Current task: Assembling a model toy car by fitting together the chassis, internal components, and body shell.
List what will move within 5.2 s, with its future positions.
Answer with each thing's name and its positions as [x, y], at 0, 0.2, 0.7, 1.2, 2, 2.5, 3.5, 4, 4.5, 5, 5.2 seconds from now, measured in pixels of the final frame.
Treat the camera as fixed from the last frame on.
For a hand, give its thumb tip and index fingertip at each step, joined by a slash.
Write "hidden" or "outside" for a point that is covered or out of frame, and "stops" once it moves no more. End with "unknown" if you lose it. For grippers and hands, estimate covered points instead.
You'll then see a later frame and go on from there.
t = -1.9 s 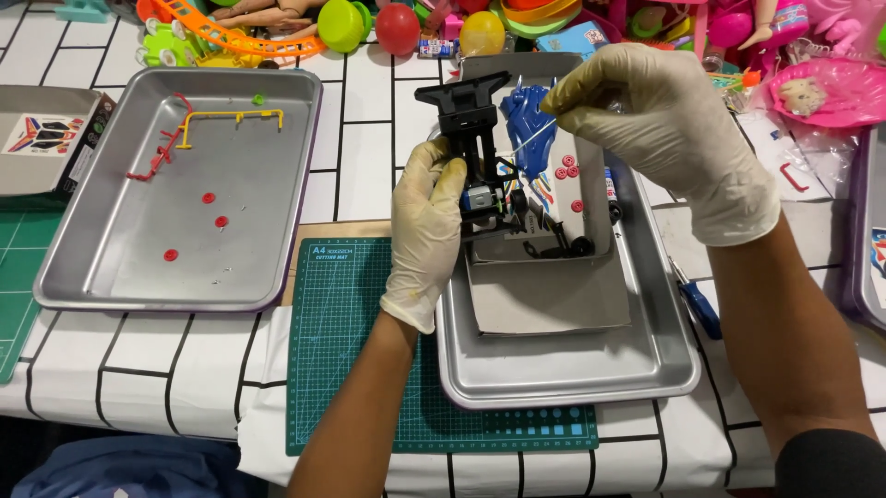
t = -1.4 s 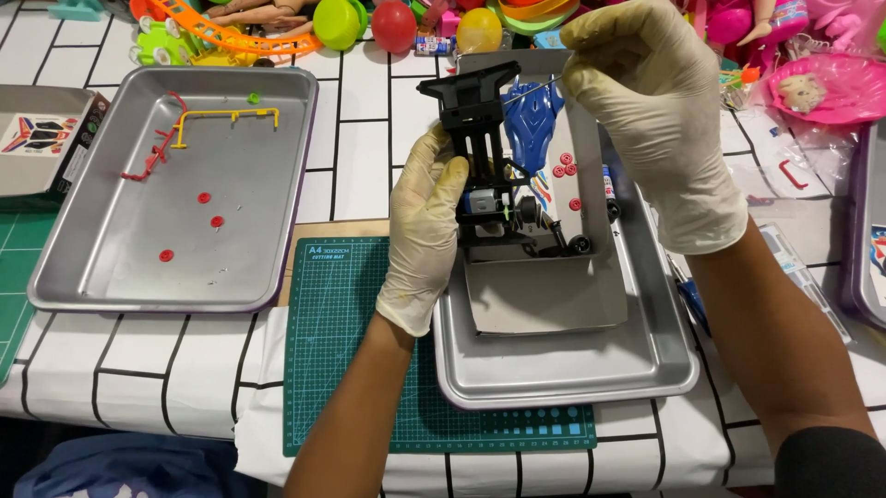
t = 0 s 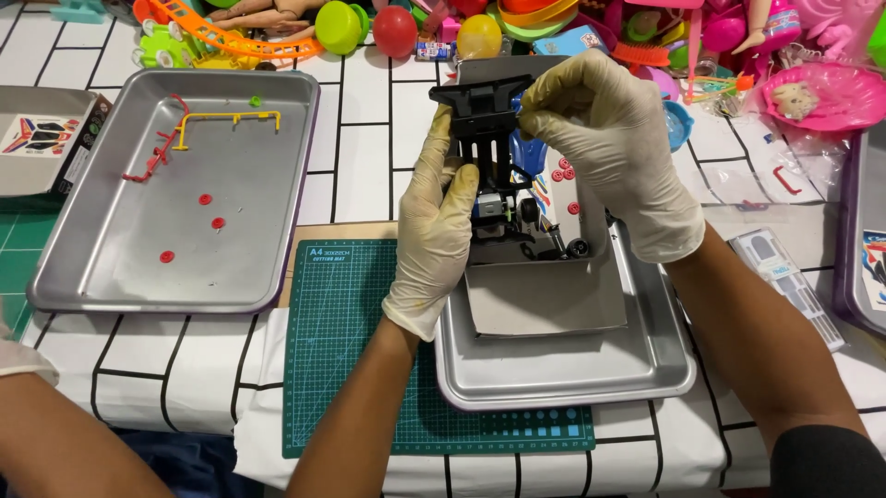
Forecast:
black toy car chassis: [487, 159] [487, 159] [487, 155] [483, 152] [466, 162] [501, 175] [490, 188] [490, 187] [502, 180] stops
thin metal axle rod: [504, 113] [502, 114] [502, 113] [463, 128] [408, 151] [458, 147] [476, 156] [476, 150] hidden hidden hidden
left hand: [471, 166]/[442, 114] [472, 169]/[445, 115] [469, 166]/[440, 113] [470, 183]/[455, 117] [457, 148]/[460, 142] [489, 171]/[445, 112] [458, 154]/[462, 151] [458, 156]/[460, 143] [477, 171]/[468, 129] [477, 170]/[472, 130] [486, 168]/[481, 138]
right hand: [519, 123]/[538, 102] [519, 124]/[542, 103] [523, 112]/[528, 96] [527, 114]/[523, 97] [549, 180]/[548, 163] [507, 159]/[503, 94] [500, 165]/[498, 116] [497, 161]/[501, 118] [510, 147]/[513, 105] stops

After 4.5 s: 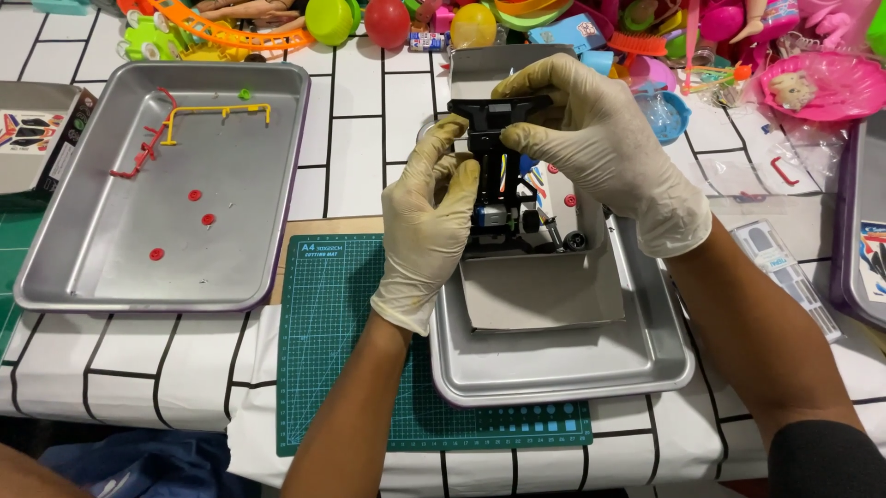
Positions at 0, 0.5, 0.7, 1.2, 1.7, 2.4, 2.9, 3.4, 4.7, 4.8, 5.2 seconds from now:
black toy car chassis: [496, 173] [496, 173] [494, 173] [484, 173] [479, 173] [471, 177] stops
small black wheel: [545, 248] [545, 248] [545, 248] [545, 248] [545, 248] [545, 248] [545, 248] [538, 237] [504, 130] stops
left hand: [471, 164]/[461, 121] [471, 163]/[465, 122] [479, 161]/[474, 131] [463, 155]/[450, 120] [458, 152]/[447, 122] [434, 145]/[442, 122] [429, 143]/[439, 125] [421, 138]/[444, 146] [428, 139]/[446, 140] stops
right hand: [504, 139]/[507, 96] [502, 139]/[504, 99] [500, 140]/[504, 100] [513, 120]/[514, 143] [508, 129]/[507, 144] [508, 132]/[507, 147] [510, 128]/[505, 147] [540, 251]/[531, 238] [509, 141]/[507, 107] stops

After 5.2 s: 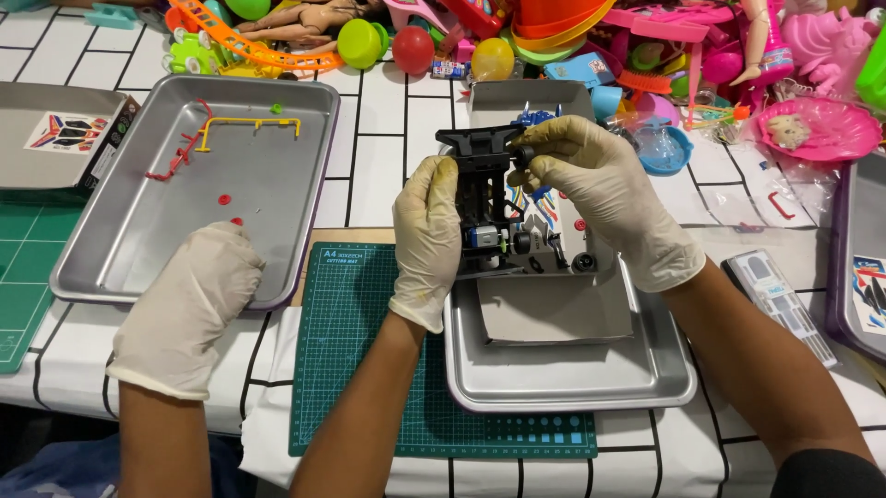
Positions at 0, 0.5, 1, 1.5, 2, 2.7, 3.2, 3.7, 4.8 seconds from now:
black toy car chassis: [483, 195] [490, 198] [488, 201] [489, 205] [490, 200] [503, 187] [531, 158] [532, 160] [541, 159]
small black wheel: [523, 155] [529, 155] [527, 157] [529, 161] [526, 154] [529, 132] [551, 123] stops
left hand: [455, 160]/[465, 162] [444, 166]/[459, 156] [442, 179]/[458, 161] [447, 186]/[465, 158] [434, 178]/[459, 165] [466, 173]/[481, 150] [512, 191]/[507, 144] [506, 195]/[512, 146] [522, 194]/[516, 145]
right hand: [526, 162]/[526, 138] [534, 157]/[535, 130] [528, 161]/[532, 139] [532, 162]/[538, 141] [528, 154]/[527, 131] [501, 194]/[530, 134] [526, 197]/[552, 115] [516, 201]/[542, 115] [531, 194]/[544, 116]

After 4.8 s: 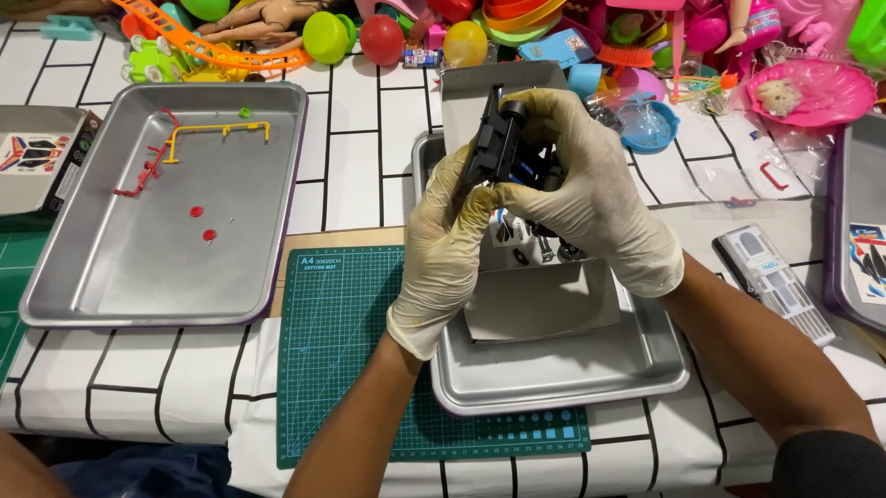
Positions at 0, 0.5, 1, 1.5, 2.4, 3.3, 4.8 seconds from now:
black toy car chassis: [509, 149] [513, 154] [501, 159] [501, 161] [514, 154] [496, 176] [451, 160]
small black wheel: [514, 112] [527, 114] [516, 123] [514, 126] [505, 107] [451, 144] [408, 136]
left hand: [491, 189]/[483, 136] [502, 195]/[493, 159] [484, 185]/[492, 176] [488, 183]/[494, 196] [508, 205]/[473, 111] [479, 181]/[442, 135] [464, 164]/[412, 132]
right hand: [503, 187]/[511, 104] [494, 183]/[531, 106] [483, 183]/[520, 111] [484, 182]/[521, 114] [512, 191]/[504, 82] [487, 183]/[506, 156] [552, 260]/[567, 247]

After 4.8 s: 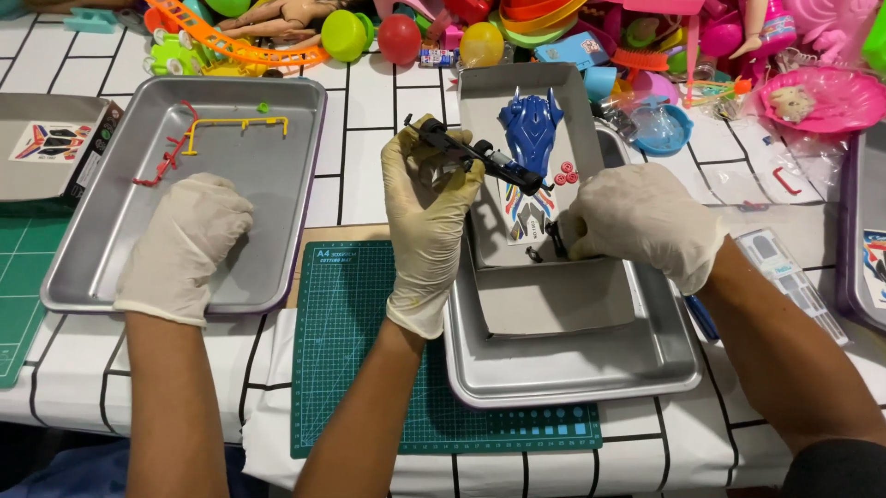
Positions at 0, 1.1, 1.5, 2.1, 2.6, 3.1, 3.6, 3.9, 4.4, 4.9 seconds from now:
black toy car chassis: [473, 155] [479, 158] [472, 157] [471, 158] [469, 159] [468, 157] [482, 153] [493, 159] [513, 173] [514, 176]
small black wheel: [432, 130] [449, 142] [446, 144] [439, 147] [438, 150] [430, 150] [446, 133] [463, 134] [488, 140] [490, 142]
small black wheel: hidden [534, 177] [525, 171] [522, 174] [521, 172] [512, 166] [518, 173] [527, 186] [538, 203] [536, 205]
left hand: [487, 159]/[436, 127] [495, 170]/[450, 126] [503, 172]/[451, 129] [499, 171]/[438, 128] [502, 174]/[433, 131] [494, 168]/[425, 132] [532, 193]/[426, 111] [533, 200]/[458, 114] [550, 221]/[480, 119] [545, 217]/[481, 126]
right hand: [567, 258]/[582, 246] [524, 199]/[543, 177] [523, 193]/[522, 135] [507, 186]/[528, 153] [511, 178]/[526, 158] [510, 186]/[521, 145] [520, 170]/[528, 148] [535, 198]/[545, 145] [544, 212]/[517, 149] [537, 208]/[527, 162]

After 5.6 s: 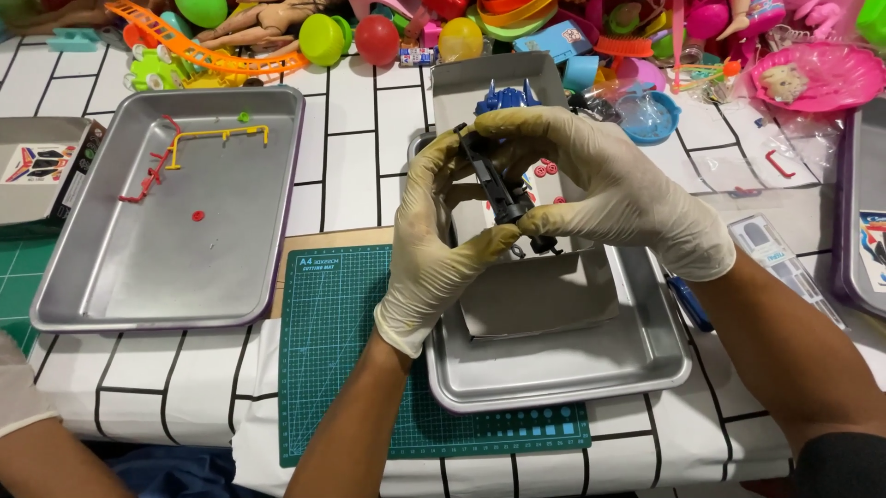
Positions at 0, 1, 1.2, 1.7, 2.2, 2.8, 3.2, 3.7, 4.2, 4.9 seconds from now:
black toy car chassis: [497, 184] [471, 158] [486, 175] [489, 192] [491, 191] [494, 191] [492, 190] [496, 180] [507, 177] [510, 179]
small black wheel: [475, 142] [488, 120] [520, 140] [527, 153] [530, 147] [531, 147] [533, 147] [542, 156] [551, 137] [530, 115]
small black wheel: [509, 216] [443, 184] [442, 184] [440, 190] [442, 187] [444, 183] [446, 182] [457, 195] [461, 169] [468, 179]
left hand: [515, 230]/[459, 136] [477, 181]/[459, 127] [478, 184]/[466, 149] [478, 182]/[471, 164] [484, 187]/[472, 164] [494, 182]/[475, 168] [485, 184]/[465, 177] [487, 193]/[472, 173] [492, 196]/[470, 157] [464, 185]/[472, 168]
right hand: [513, 230]/[485, 123] [483, 189]/[493, 122] [497, 165]/[508, 96] [496, 169]/[498, 154] [502, 169]/[503, 147] [491, 166]/[493, 145] [489, 165]/[494, 140] [508, 180]/[502, 145] [521, 157]/[521, 118] [512, 145]/[529, 104]

